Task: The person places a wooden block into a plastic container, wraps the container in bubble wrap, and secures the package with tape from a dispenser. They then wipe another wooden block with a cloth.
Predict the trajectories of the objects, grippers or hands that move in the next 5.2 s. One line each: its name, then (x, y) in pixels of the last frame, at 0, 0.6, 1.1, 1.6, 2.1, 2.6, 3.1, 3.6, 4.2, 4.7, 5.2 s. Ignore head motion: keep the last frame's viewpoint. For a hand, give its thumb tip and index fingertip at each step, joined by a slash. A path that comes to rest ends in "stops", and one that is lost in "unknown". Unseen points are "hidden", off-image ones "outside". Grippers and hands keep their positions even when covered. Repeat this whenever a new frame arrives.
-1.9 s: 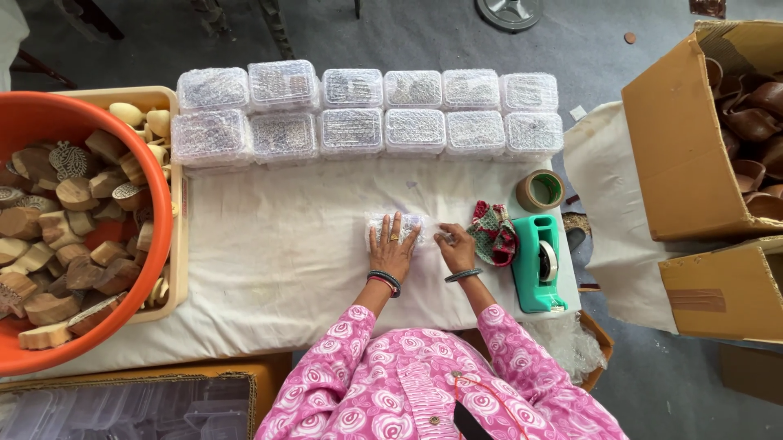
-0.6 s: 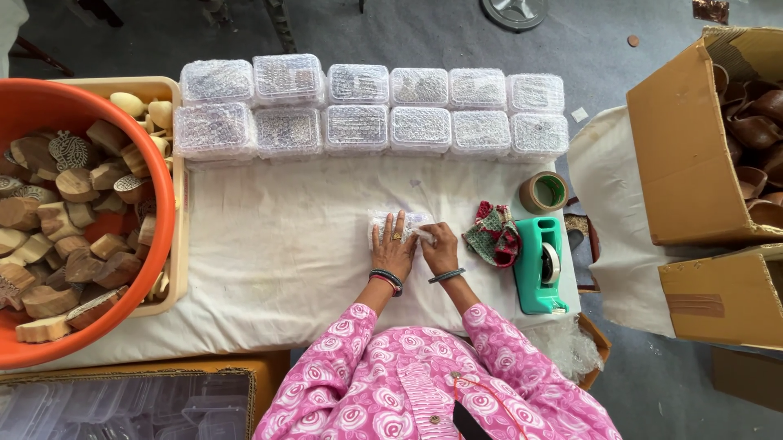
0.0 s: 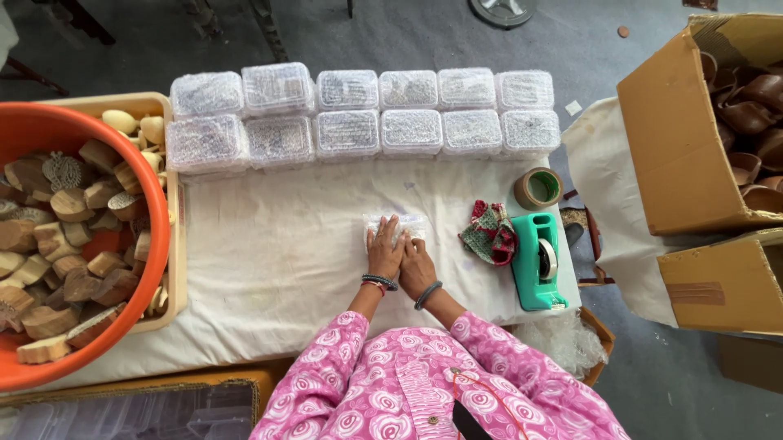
left hand: (403, 236)/(397, 217) (396, 239)/(398, 216) (385, 225)/(385, 212) (409, 246)/(386, 220) (389, 229)/(387, 221) (391, 229)/(388, 226) (382, 234)/(376, 234) (378, 236)/(380, 214) (400, 252)/(396, 227) (407, 258)/(400, 227) (407, 258)/(401, 229)
right hand: (407, 262)/(400, 239) (418, 243)/(416, 224) (417, 243)/(407, 223) (411, 242)/(407, 224) (410, 239)/(407, 225) (410, 240)/(407, 225) (410, 240)/(406, 223) (411, 247)/(404, 226) (409, 242)/(411, 217) (410, 242)/(407, 223) (525, 249)/(523, 243)

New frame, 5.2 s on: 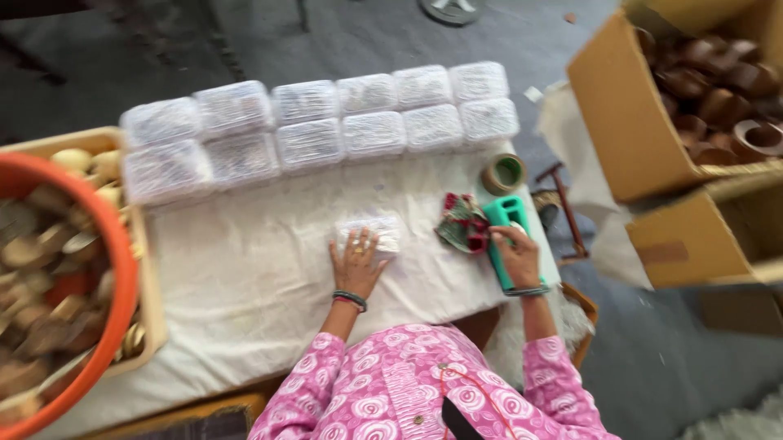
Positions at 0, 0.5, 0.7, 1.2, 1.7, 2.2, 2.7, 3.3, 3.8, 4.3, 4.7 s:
strip of clear tape: hidden hidden hidden (537, 282) (548, 282) (422, 236) (376, 232) (372, 235) hidden hidden hidden
left hand: (386, 262)/(375, 235) (384, 265)/(376, 238) (382, 265)/(376, 239) (381, 265)/(375, 238) (383, 265)/(376, 237) (390, 267)/(381, 238) (390, 267)/(380, 237) (387, 269)/(380, 238) (386, 271)/(380, 238) (366, 245)/(357, 233) (333, 225)/(338, 226)
right hand: (497, 235)/(494, 229) (534, 271)/(536, 270) (531, 272)/(535, 274) (544, 290)/(544, 297) (553, 301)/(559, 301) (424, 240)/(427, 240) (375, 230)/(380, 227) (374, 233)/(381, 227) (382, 235)/(398, 218) (413, 224)/(421, 219) (397, 241)/(404, 215)

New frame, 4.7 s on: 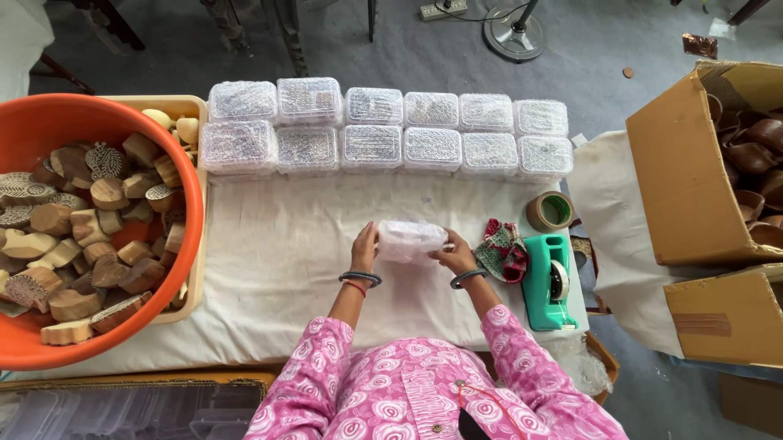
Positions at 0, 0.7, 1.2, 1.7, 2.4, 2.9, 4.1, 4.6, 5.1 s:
bubble-wrapped plastic container: (411, 242) (404, 256) (404, 255) (405, 250) (406, 257) (410, 261) (396, 239) (398, 239) (408, 248)
left hand: (372, 223)/(375, 225) (380, 260)/(366, 260) (379, 258)/(373, 261) (364, 266)/(365, 265) (371, 259)/(373, 271) (375, 257)/(374, 268) (372, 241)/(376, 244) (378, 246)/(381, 244) (389, 250)/(382, 238)
right hand: (429, 252)/(441, 229) (434, 265)/(437, 268) (434, 269)/(433, 269) (425, 253)/(441, 240) (426, 257)/(431, 249) (428, 262)/(435, 250) (427, 259)/(429, 252) (434, 252)/(437, 244) (425, 253)/(428, 239)

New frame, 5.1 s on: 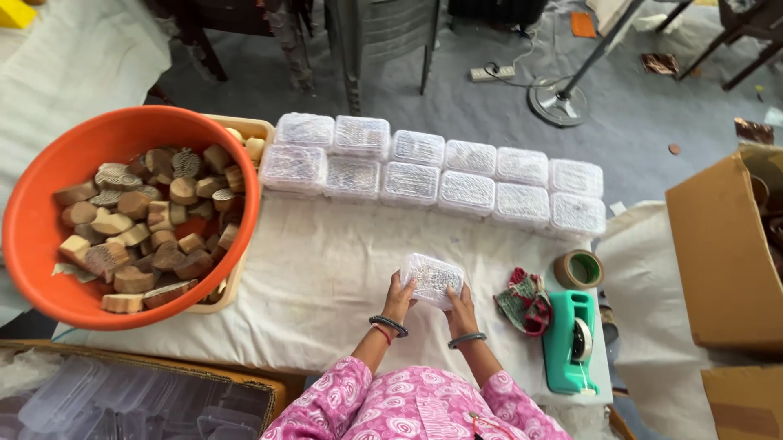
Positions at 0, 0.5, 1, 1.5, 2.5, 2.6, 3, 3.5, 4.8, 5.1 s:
bubble-wrapped plastic container: (433, 280) (407, 281) (398, 277) (375, 186) (357, 170) stops
left hand: (414, 279)/(409, 267) (386, 276)/(371, 260) (361, 254)/(366, 251) (337, 300)/(345, 298) (336, 295)/(344, 297) (336, 296)/(344, 297) (336, 294)/(344, 295) (339, 293)/(347, 295) (342, 295)/(346, 296) (316, 249)/(320, 248)
right hand: (450, 286)/(453, 274) (433, 274)/(446, 261) (417, 269)/(419, 260) (391, 192)/(399, 193) (392, 172)/(403, 171) (386, 176)/(397, 166) (354, 191)/(333, 153) (355, 194)/(335, 153) (446, 297)/(456, 278) (454, 301)/(462, 283)

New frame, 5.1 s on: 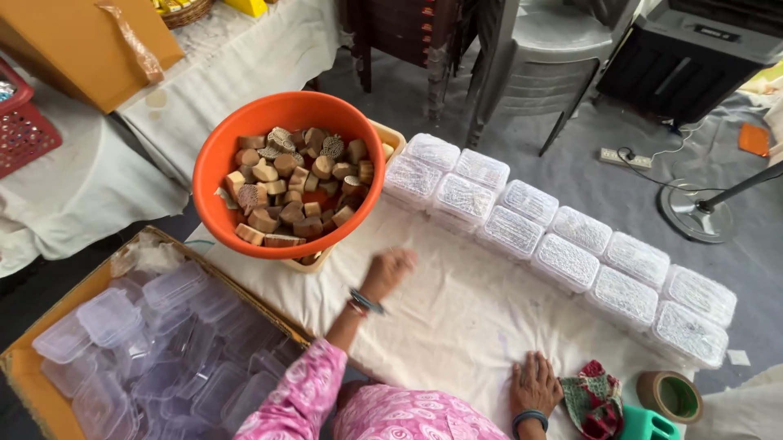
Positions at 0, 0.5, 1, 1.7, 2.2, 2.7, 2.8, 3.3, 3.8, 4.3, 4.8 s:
red and green cloth: (593, 400) (593, 400) (593, 400) (593, 400) (609, 391) (530, 323) (526, 325) (515, 323) (512, 320) (541, 356) (523, 347)
carved wooden printing block: (251, 197) (251, 197) (255, 196) (487, 308) (510, 322) (506, 322) (502, 321) (498, 316) (498, 316) (510, 323) (506, 331)
left hand: (410, 258)/(413, 258) (237, 192)/(236, 186) (273, 201)/(248, 185) (493, 325)/(480, 295) (496, 346)/(492, 298) (504, 340)/(498, 310) (500, 336)/(499, 310) (498, 338)/(496, 308) (499, 335)/(497, 309) (502, 324)/(497, 310) (496, 343)/(491, 309)
right hand: (516, 365)/(532, 351) (518, 362)/(533, 348) (520, 363)/(535, 350) (528, 362)/(541, 348) (585, 397)/(597, 361) (518, 332)/(526, 319) (506, 338)/(507, 320) (504, 334)/(499, 323) (502, 340)/(498, 326) (539, 353)/(540, 339) (521, 337)/(523, 328)

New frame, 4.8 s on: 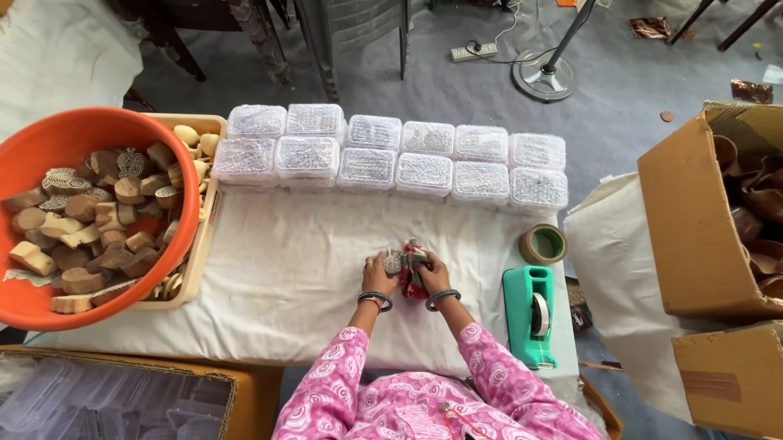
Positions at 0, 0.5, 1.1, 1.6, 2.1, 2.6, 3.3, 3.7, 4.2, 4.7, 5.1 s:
red and green cloth: (415, 269) (401, 274) (388, 260) (373, 267) (403, 269) (396, 275) (405, 290) (412, 270) (397, 267) (403, 263) (410, 251)
carved wooden printing block: (391, 263) (387, 264) (380, 262) (372, 263) (390, 269) (379, 270) (380, 258) (392, 271) (386, 275) (390, 253) (390, 237)
left hand: (397, 276)/(382, 248) (381, 258)/(387, 247) (367, 250)/(388, 243) (359, 251)/(376, 242) (382, 249)/(397, 259) (376, 250)/(378, 247) (379, 258)/(369, 248) (399, 284)/(396, 252) (392, 287)/(386, 254) (390, 259)/(388, 248) (390, 246)/(386, 234)
right hand: (415, 260)/(415, 251) (403, 269)/(404, 253) (396, 271)/(388, 249) (379, 292)/(366, 273) (401, 255)/(403, 247) (385, 267)/(389, 255) (398, 287)/(401, 273) (407, 267)/(405, 251) (395, 282)/(394, 258) (400, 254)/(403, 240) (409, 243)/(413, 230)

